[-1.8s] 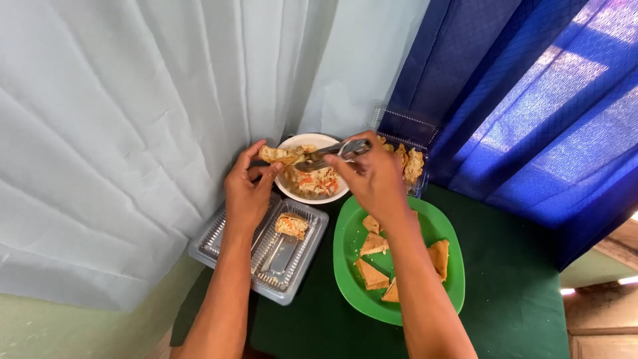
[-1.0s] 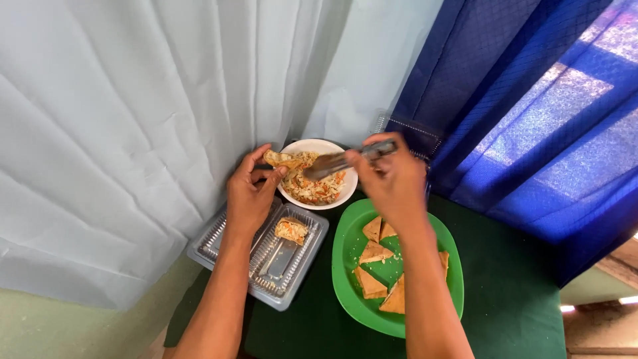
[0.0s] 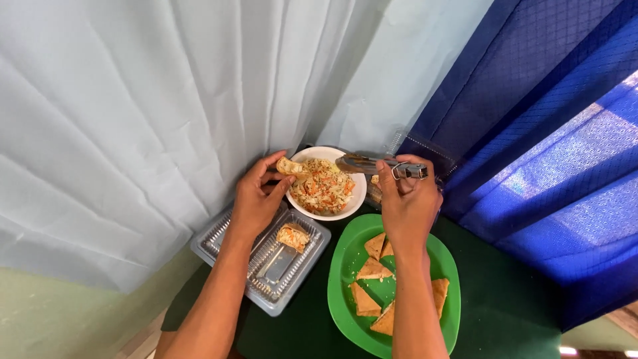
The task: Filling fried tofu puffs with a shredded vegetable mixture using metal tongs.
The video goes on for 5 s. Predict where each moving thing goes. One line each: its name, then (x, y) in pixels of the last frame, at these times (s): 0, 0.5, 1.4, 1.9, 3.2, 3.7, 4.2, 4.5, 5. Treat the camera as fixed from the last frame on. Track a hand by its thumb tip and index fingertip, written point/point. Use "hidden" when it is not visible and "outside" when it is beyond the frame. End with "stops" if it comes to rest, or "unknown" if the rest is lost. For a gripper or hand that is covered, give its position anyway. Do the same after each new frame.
metal tongs: (379, 167) (363, 169) (380, 165) (382, 163) (351, 174) (362, 180) (343, 200) stops
slit fried tofu puff: (292, 168) (293, 167) (291, 167) (292, 167) (297, 177) (295, 170) (268, 195) (256, 201) (252, 214)
left hand: (291, 178)/(282, 153) (291, 177)/(283, 153) (293, 177)/(285, 153) (292, 178)/(286, 153) (299, 185)/(295, 158) (296, 180)/(288, 153) (267, 206)/(257, 177) (255, 213)/(245, 182) (250, 224)/(241, 197)
right hand: (380, 163)/(395, 160) (363, 165)/(378, 164) (387, 164)/(404, 159) (399, 159)/(413, 155) (364, 168)/(378, 162) (363, 185)/(383, 175) (374, 195)/(387, 181) (360, 178)/(362, 169) (289, 255)/(282, 242)

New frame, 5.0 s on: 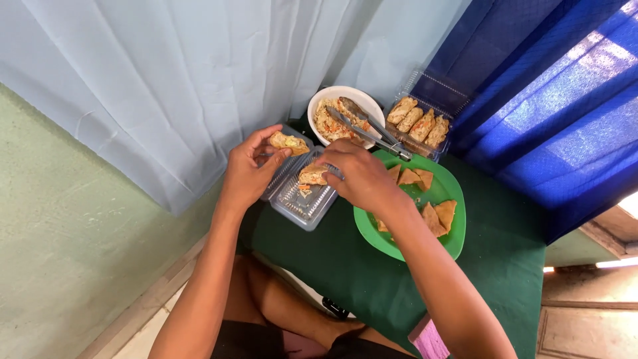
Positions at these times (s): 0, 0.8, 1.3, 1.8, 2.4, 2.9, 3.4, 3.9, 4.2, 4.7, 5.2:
slit fried tofu puff: (288, 144) (307, 148) (301, 147) (300, 148) (300, 148) (299, 149) (296, 149) (296, 148) (299, 149) (292, 148) (288, 147)
stuffed tofu puff with carrot shreds: (314, 176) (323, 170) (321, 174) (324, 172) (322, 178) (314, 184) (318, 177) (326, 165) (326, 160) (320, 159) (320, 159)
left hand: (288, 152)/(277, 128) (306, 157)/(298, 132) (302, 155)/(292, 133) (300, 156)/(292, 135) (301, 158)/(292, 135) (299, 157)/(290, 137) (297, 157)/(288, 137) (296, 156)/(287, 134) (299, 158)/(291, 136) (292, 156)/(283, 135) (287, 154)/(278, 132)
right hand: (326, 176)/(320, 165) (333, 168)/(334, 167) (337, 165)/(341, 162) (332, 183)/(333, 164) (336, 175)/(320, 170) (329, 174)/(318, 169) (326, 171)/(320, 160) (324, 181)/(334, 151) (328, 177)/(333, 154) (310, 180)/(301, 174) (297, 192)/(294, 185)

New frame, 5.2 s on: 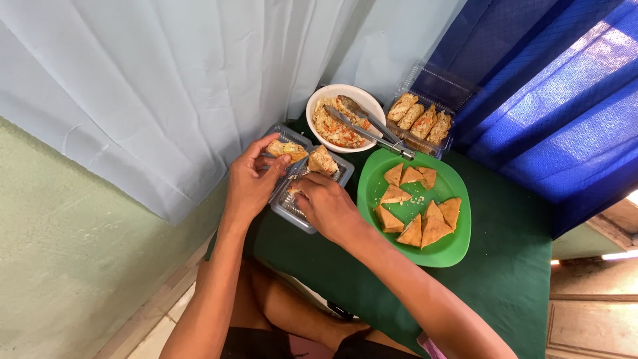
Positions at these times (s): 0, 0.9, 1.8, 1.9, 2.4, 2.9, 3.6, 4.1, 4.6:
slit fried tofu puff: (286, 151) (299, 146) (307, 145) (305, 144) (273, 141) (261, 143) (276, 148) (278, 148) (290, 146)
left hand: (285, 158)/(275, 135) (299, 154)/(289, 132) (308, 150)/(299, 129) (306, 150)/(296, 128) (274, 147)/(261, 128) (259, 150)/(245, 131) (275, 155)/(262, 135) (277, 154)/(264, 135) (290, 152)/(278, 134)
right hand: (297, 196)/(294, 189) (325, 179)/(324, 181) (328, 166)/(319, 165) (334, 164)/(322, 162) (300, 182)/(289, 184) (286, 169)/(284, 166) (303, 201)/(302, 199) (308, 202)/(313, 207) (324, 184)/(322, 186)

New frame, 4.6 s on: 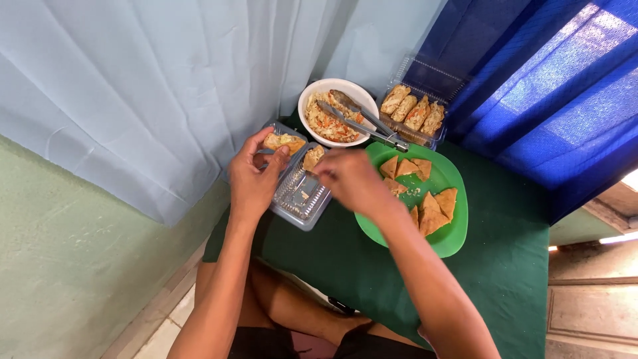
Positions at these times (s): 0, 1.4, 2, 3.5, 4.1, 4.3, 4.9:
metal tongs: (363, 122) (363, 122) (363, 122) (363, 122) (375, 107) (368, 100) (377, 102)
slit fried tofu puff: (283, 143) (305, 142) (302, 142) (316, 108) (328, 85) (327, 87) (324, 95)
left hand: (283, 148)/(271, 131) (309, 145)/(295, 129) (302, 145)/(289, 129) (319, 114)/(305, 93) (331, 87)/(321, 69) (327, 91)/(317, 72) (322, 103)/(314, 83)
right hand: (320, 180)/(318, 181) (332, 162)/(321, 155) (318, 172)/(327, 158) (384, 108)/(377, 103) (388, 121)/(392, 111) (370, 103)/(385, 90) (374, 97)/(382, 98)

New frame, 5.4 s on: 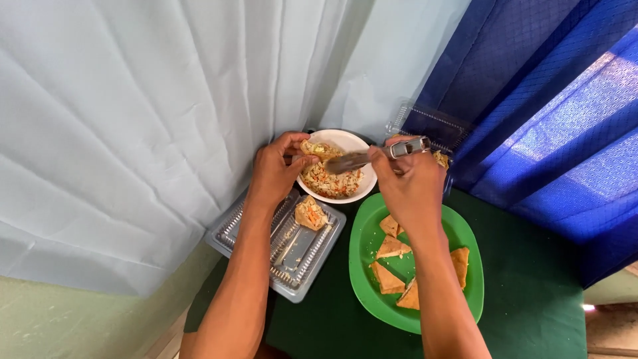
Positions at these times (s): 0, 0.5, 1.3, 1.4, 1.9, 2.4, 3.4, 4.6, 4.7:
metal tongs: (377, 155) (375, 160) (401, 148) (398, 151) (372, 156) (381, 151) (391, 154) (382, 156) (379, 157)
slit fried tofu puff: (318, 151) (312, 146) (312, 147) (313, 147) (313, 145) (307, 140) (306, 139) (313, 147) (313, 146)
left hand: (316, 159)/(307, 138) (314, 153)/(304, 135) (311, 154)/(307, 132) (311, 154)/(306, 133) (311, 149)/(300, 129) (306, 144)/(293, 125) (305, 142)/(291, 124) (313, 156)/(302, 132) (313, 155)/(303, 131)
right hand: (377, 153)/(388, 148) (373, 162)/(379, 155) (404, 147)/(408, 142) (402, 148)/(407, 142) (374, 155)/(382, 149) (376, 152)/(388, 143) (385, 157)/(397, 145) (384, 157)/(391, 150) (381, 160)/(387, 154)

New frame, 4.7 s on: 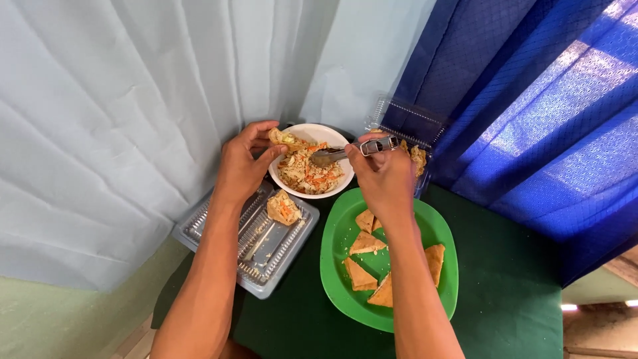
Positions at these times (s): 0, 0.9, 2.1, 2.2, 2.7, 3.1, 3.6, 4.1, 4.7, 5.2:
metal tongs: (353, 151) (374, 134) (387, 145) (378, 152) (367, 150) (365, 159) (393, 139) (382, 135) (367, 142) (396, 140)
slit fried tofu puff: (285, 140) (298, 145) (292, 142) (291, 141) (289, 140) (289, 141) (299, 148) (299, 150) (295, 147) (297, 143)
left hand: (286, 148)/(275, 124) (293, 156)/(290, 128) (288, 153)/(283, 129) (288, 154)/(282, 127) (288, 152)/(281, 127) (288, 153)/(281, 127) (291, 161)/(289, 133) (295, 162)/(293, 134) (296, 159)/(293, 136) (294, 157)/(288, 129)
right hand: (353, 154)/(360, 148) (384, 129)/(394, 123) (390, 139)/(401, 135) (374, 146)/(389, 137) (360, 150)/(374, 140) (368, 162)/(377, 148) (396, 135)/(409, 127) (391, 129)/(401, 124) (383, 131)/(386, 137) (409, 128)/(419, 130)

